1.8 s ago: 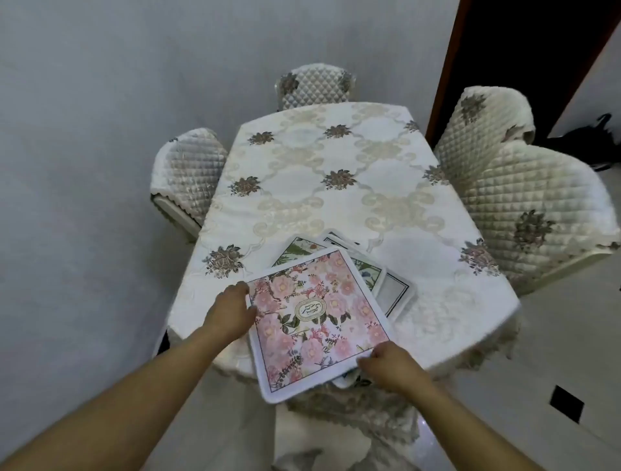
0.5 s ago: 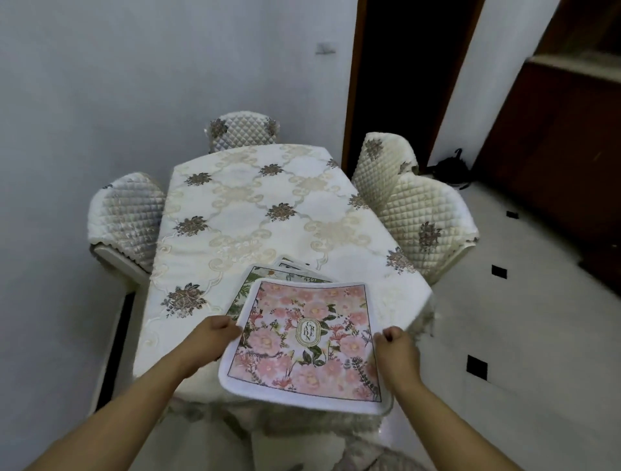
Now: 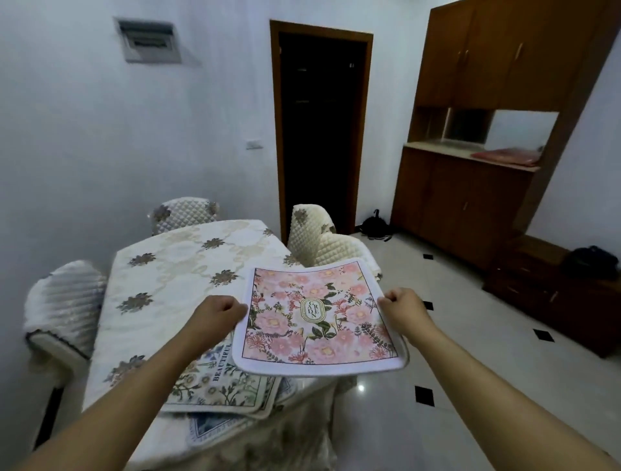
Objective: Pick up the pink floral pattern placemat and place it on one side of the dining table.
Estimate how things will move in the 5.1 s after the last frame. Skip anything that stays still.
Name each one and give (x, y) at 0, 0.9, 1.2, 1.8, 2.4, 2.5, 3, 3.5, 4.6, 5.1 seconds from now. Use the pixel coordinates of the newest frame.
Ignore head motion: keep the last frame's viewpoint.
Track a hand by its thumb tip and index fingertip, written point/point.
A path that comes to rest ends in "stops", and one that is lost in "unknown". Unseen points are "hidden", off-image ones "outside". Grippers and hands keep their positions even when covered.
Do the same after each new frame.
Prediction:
pink floral placemat: (313, 313) (522, 259) (499, 219) (450, 187) (373, 175) (368, 173) (317, 176) (265, 196) (250, 255) (240, 256)
left hand: (245, 307)/(227, 318) (466, 250)/(463, 261) (451, 213)/(448, 221) (424, 185)/(425, 189) (360, 172)/(363, 174) (354, 170)/(358, 171) (318, 172)/(323, 172) (284, 189)/(291, 190) (266, 247)/(269, 249) (280, 224)/(280, 228)
right hand: (381, 299)/(383, 311) (585, 253)/(590, 263) (551, 217)/(556, 225) (480, 182)/(486, 185) (395, 167)/(400, 168) (388, 165)/(393, 166) (331, 163)/(336, 163) (272, 174)/(275, 174) (246, 229)/(246, 228) (256, 208)/(253, 210)

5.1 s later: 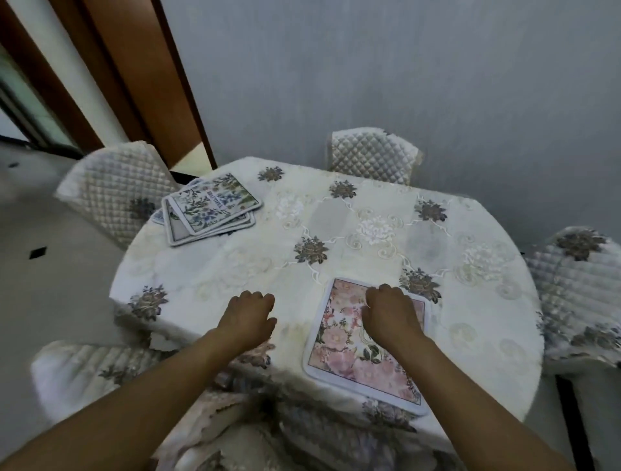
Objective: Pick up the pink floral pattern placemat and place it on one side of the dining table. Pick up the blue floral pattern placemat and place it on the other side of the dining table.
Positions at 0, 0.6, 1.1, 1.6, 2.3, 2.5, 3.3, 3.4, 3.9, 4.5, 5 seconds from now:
blue wildflower placemat with BEAUTIFUL print: (213, 202) (213, 202) (213, 202) (213, 202) (213, 202) (213, 202) (213, 203) (212, 201) (190, 170) (93, 107) (105, 95)
left hand: (275, 314)/(267, 307) outside outside outside (75, 165)/(82, 160) (116, 165)/(122, 160) (185, 186)/(189, 184) (184, 183)/(187, 180) (160, 151)/(167, 151) (50, 98)/(54, 97) (70, 87)/(71, 85)
right hand: (365, 302)/(371, 301) outside outside outside (116, 179)/(126, 178) (157, 187)/(166, 188) (210, 214)/(218, 217) (213, 213)/(219, 216) (200, 175)/(197, 173) (110, 103)/(105, 103) (117, 88)/(114, 89)

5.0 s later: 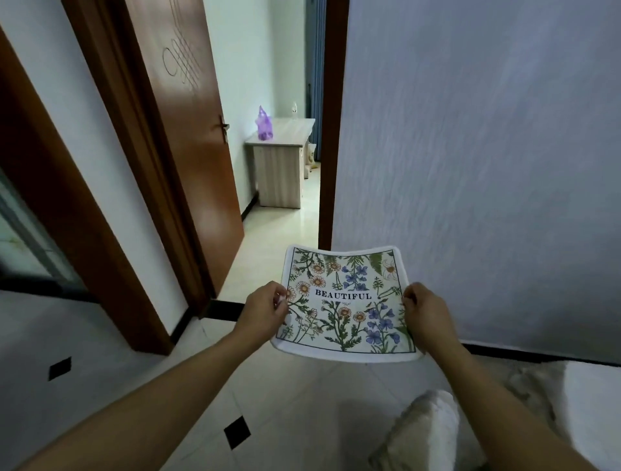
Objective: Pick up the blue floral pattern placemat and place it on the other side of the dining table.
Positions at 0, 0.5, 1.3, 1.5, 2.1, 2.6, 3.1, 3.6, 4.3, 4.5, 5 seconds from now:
blue wildflower placemat with BEAUTIFUL print: (343, 299) (358, 234) (541, 234) (597, 240) outside outside outside outside outside stops
left hand: (284, 300)/(285, 296) (316, 222)/(313, 218) (496, 206)/(498, 203) (548, 208)/(551, 205) outside outside outside outside outside outside outside
right hand: (409, 297)/(405, 303) (409, 235)/(405, 237) (595, 255)/(598, 255) outside outside outside outside outside outside outside outside

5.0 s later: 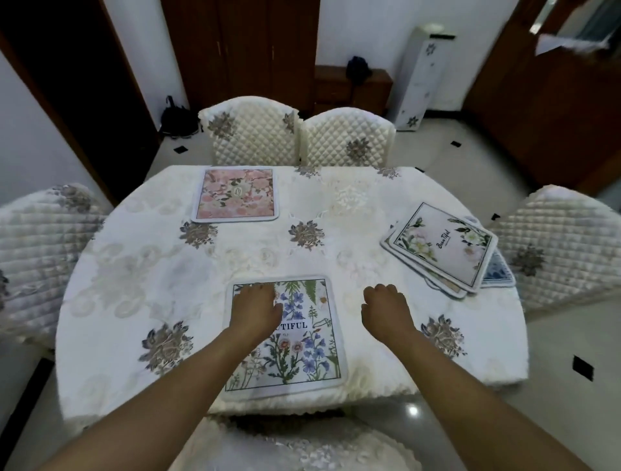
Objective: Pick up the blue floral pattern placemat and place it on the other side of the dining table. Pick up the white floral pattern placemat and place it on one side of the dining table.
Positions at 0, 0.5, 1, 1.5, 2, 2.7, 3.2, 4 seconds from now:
white floral placemat with script lettering: (443, 241) (443, 241) (443, 241) (450, 239) (428, 249) (435, 246) (481, 225) (615, 175)
left hand: (279, 301)/(271, 297) (406, 287)/(392, 281) (461, 272)/(445, 268) (447, 246)/(434, 241) (442, 261)/(441, 265) (449, 255)/(454, 261) (498, 236)/(508, 243) outside
right hand: (367, 302)/(372, 304) (496, 289)/(495, 287) (553, 262)/(548, 258) (528, 227)/(522, 225) (481, 225)/(474, 221) (486, 209)/(486, 211) (558, 200)/(557, 202) outside

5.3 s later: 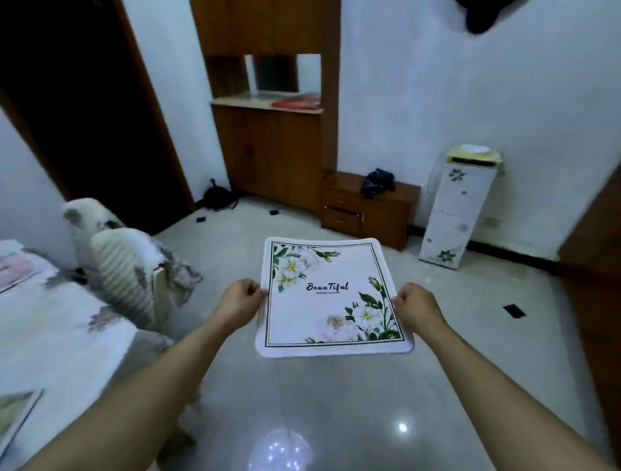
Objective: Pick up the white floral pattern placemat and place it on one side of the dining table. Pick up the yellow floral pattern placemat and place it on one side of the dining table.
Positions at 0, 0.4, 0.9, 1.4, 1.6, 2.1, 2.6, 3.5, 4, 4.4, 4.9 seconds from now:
white floral placemat with script lettering: (327, 290) (233, 252) (191, 210) (89, 233) (46, 257) (28, 303) (32, 321) (39, 324) stops
left hand: (264, 289)/(256, 300) (178, 268)/(174, 276) (148, 222)/(146, 228) (61, 258)/(68, 260) (29, 287)/(38, 285) (36, 322)/(47, 320) (53, 329)/(59, 322) (67, 325)/(69, 333) (85, 328)/(90, 329) (129, 347)/(131, 359) (35, 412)/(23, 435)
right hand: (397, 297)/(399, 305) (287, 240)/(289, 242) (234, 197)/(237, 198) (118, 203)/(123, 201) (68, 222)/(74, 220) (21, 265)/(27, 264) (12, 292)/(19, 290) (30, 293)/(29, 293) (19, 298)/(14, 301) (45, 314)/(48, 306) outside

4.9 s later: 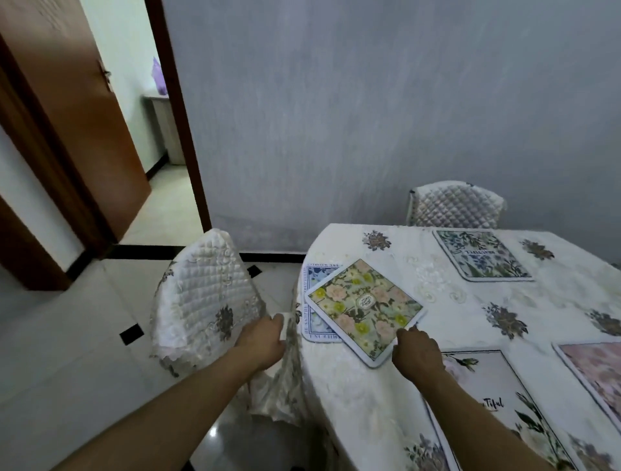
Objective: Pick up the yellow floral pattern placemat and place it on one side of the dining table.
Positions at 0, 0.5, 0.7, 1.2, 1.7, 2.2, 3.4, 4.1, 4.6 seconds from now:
yellow floral placemat: (365, 303) (365, 301) (364, 304) (365, 306) (449, 318) outside hidden outside outside
left hand: (285, 339)/(278, 328) (316, 287)/(312, 281) (321, 283)/(318, 277) (331, 275)/(323, 273) (405, 266)/(394, 265) outside unknown
right hand: (399, 345)/(402, 346) (394, 336)/(399, 334) (389, 332)/(400, 331) (401, 326)/(401, 331) (501, 366)/(497, 371) outside unknown

